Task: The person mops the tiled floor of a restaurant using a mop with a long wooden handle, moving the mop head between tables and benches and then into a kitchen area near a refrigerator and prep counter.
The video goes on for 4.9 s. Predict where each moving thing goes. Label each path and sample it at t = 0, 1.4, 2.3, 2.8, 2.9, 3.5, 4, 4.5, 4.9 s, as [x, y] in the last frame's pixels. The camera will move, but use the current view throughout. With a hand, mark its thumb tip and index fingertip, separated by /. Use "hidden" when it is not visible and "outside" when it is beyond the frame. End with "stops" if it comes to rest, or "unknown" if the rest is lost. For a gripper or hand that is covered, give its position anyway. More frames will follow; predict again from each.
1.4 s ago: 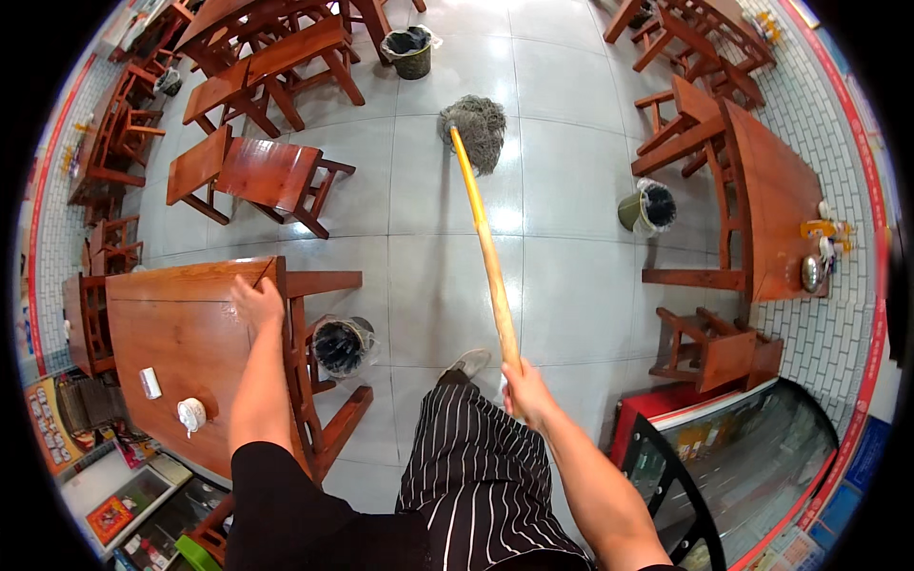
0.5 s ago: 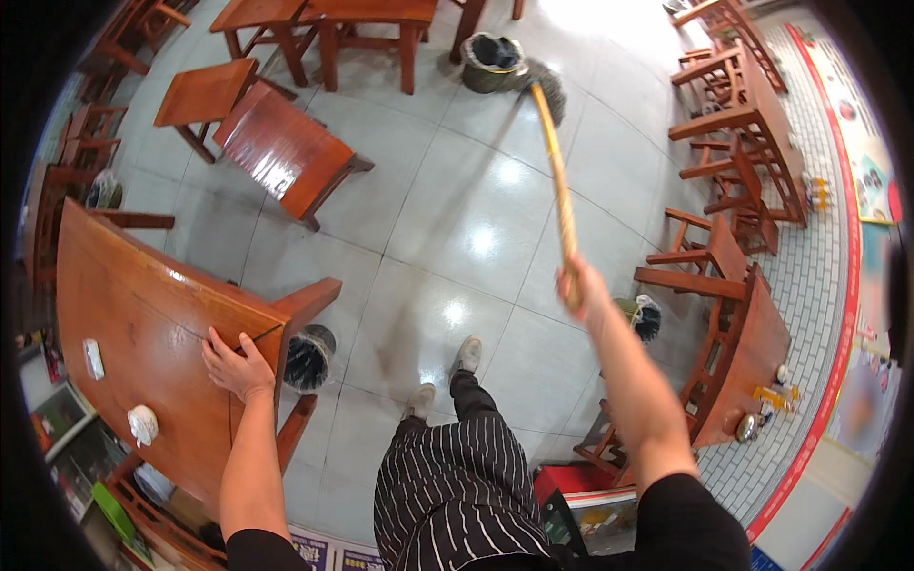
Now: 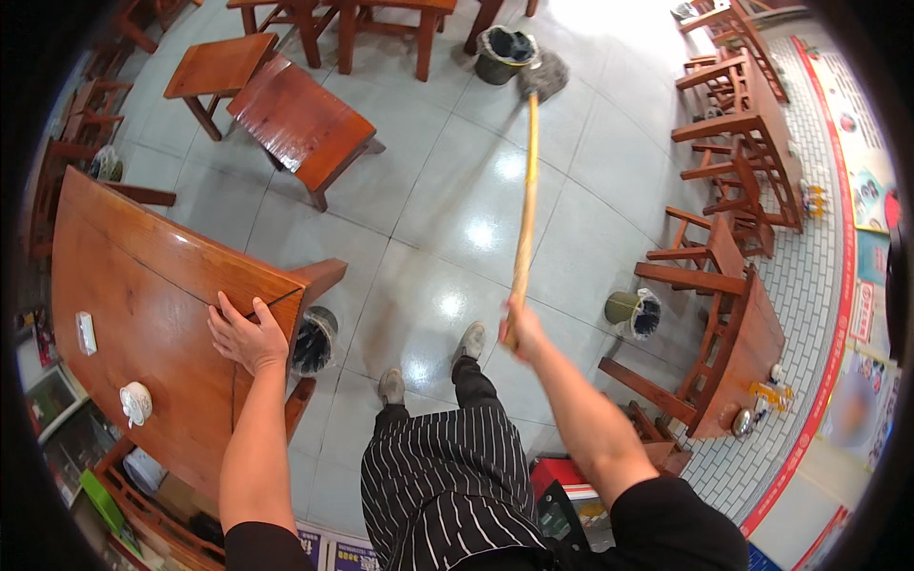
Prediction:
string mop with long wooden handle: [530, 203] [497, 265] [437, 256] [415, 386] [410, 400] [418, 536] [436, 524] [484, 511] [396, 565]
left hand: [256, 300]/[221, 293] [251, 303]/[216, 297] [266, 292]/[227, 285] [309, 334]/[279, 305] [372, 387]/[352, 356] [406, 537]/[403, 535] [414, 524]/[414, 515] [473, 488]/[469, 482] outside/[368, 567]
right hand: [515, 296]/[508, 307] [534, 418]/[535, 437] [445, 373]/[444, 384] [413, 499]/[414, 503] [412, 510]/[412, 514] outside outside [436, 566]/[425, 563] outside

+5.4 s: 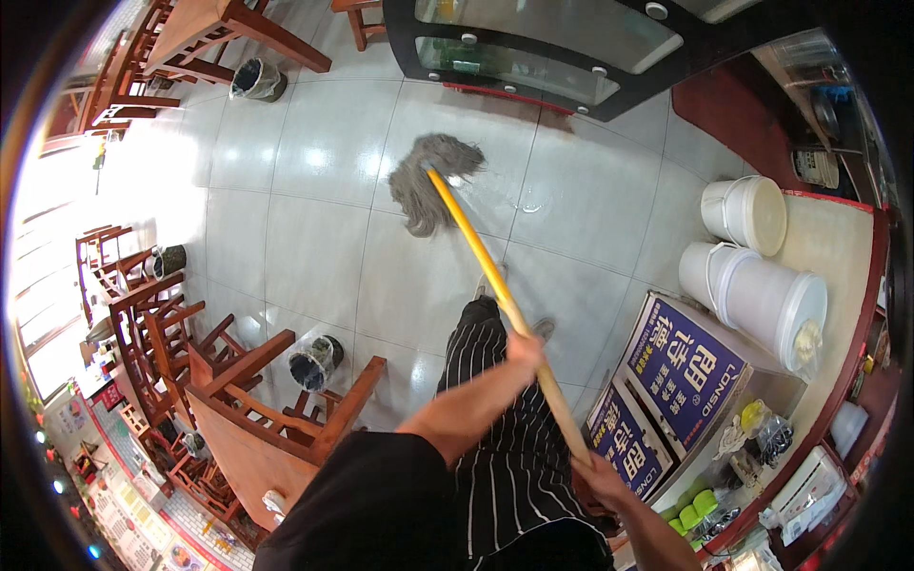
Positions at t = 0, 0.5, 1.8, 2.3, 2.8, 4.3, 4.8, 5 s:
string mop with long wooden handle: [511, 311] [450, 197] [559, 375] [367, 304] [558, 408] [631, 454] [549, 454] [463, 434]
left hand: [529, 333]/[521, 331] [471, 212]/[459, 205] [586, 405]/[558, 379] [379, 300]/[380, 305] [565, 418]/[558, 418] [628, 462]/[623, 458] [566, 449]/[559, 445] [483, 417]/[477, 412]
right hand: [571, 458]/[569, 461] [512, 320]/[510, 336] [610, 533]/[607, 540] [435, 394]/[451, 397] [604, 529]/[605, 521] outside outside [534, 522]/[542, 525]

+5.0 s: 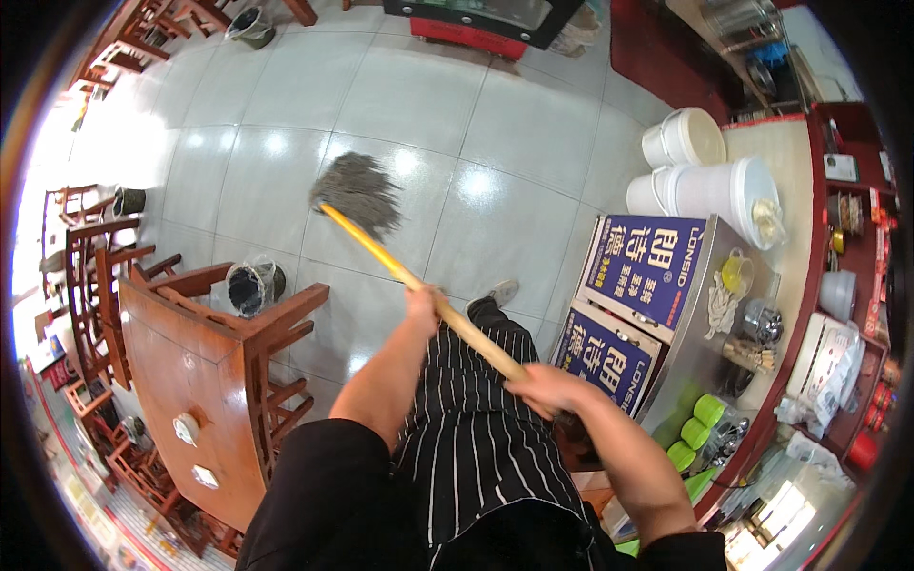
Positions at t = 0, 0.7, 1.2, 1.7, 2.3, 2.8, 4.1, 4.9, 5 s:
string mop with long wooden handle: [411, 281] [463, 245] [564, 227] [445, 338] [488, 342] [562, 96] [637, 180] [658, 52] [656, 74]
left hand: [435, 287]/[427, 285] [501, 238]/[488, 255] [600, 194]/[595, 206] [464, 304]/[464, 312] [492, 316]/[495, 319] [567, 63]/[566, 91] [623, 159]/[624, 180] [651, 40]/[650, 53] [648, 64]/[646, 78]
right hand: [512, 390]/[525, 397] [626, 291]/[616, 266] [734, 166]/[714, 150] [575, 285]/[556, 265] [571, 249]/[556, 241] outside [690, 76]/[673, 75] outside [718, 6]/[701, 4]

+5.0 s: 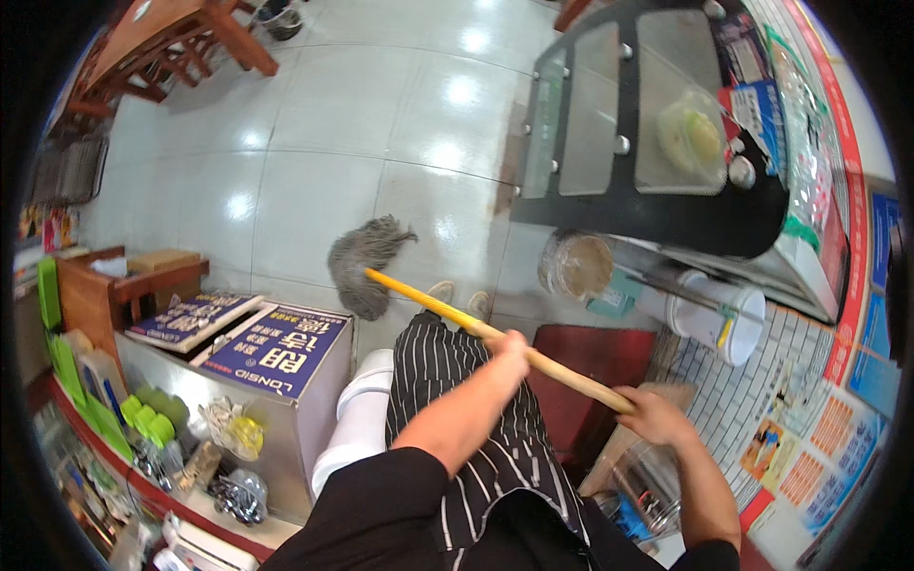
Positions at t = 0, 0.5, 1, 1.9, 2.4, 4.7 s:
string mop with long wooden handle: [483, 330] [348, 301] [518, 355] [570, 373] [626, 398] [560, 445]
left hand: [516, 333]/[501, 335] [349, 293]/[352, 298] [477, 327]/[475, 331] [527, 352]/[518, 354] [587, 378]/[583, 378] [549, 400]/[545, 398]
right hand: [623, 420]/[617, 392] [444, 386]/[440, 366] [597, 462]/[593, 441] [640, 449]/[632, 440] [683, 470]/[678, 452] [661, 482]/[657, 475]

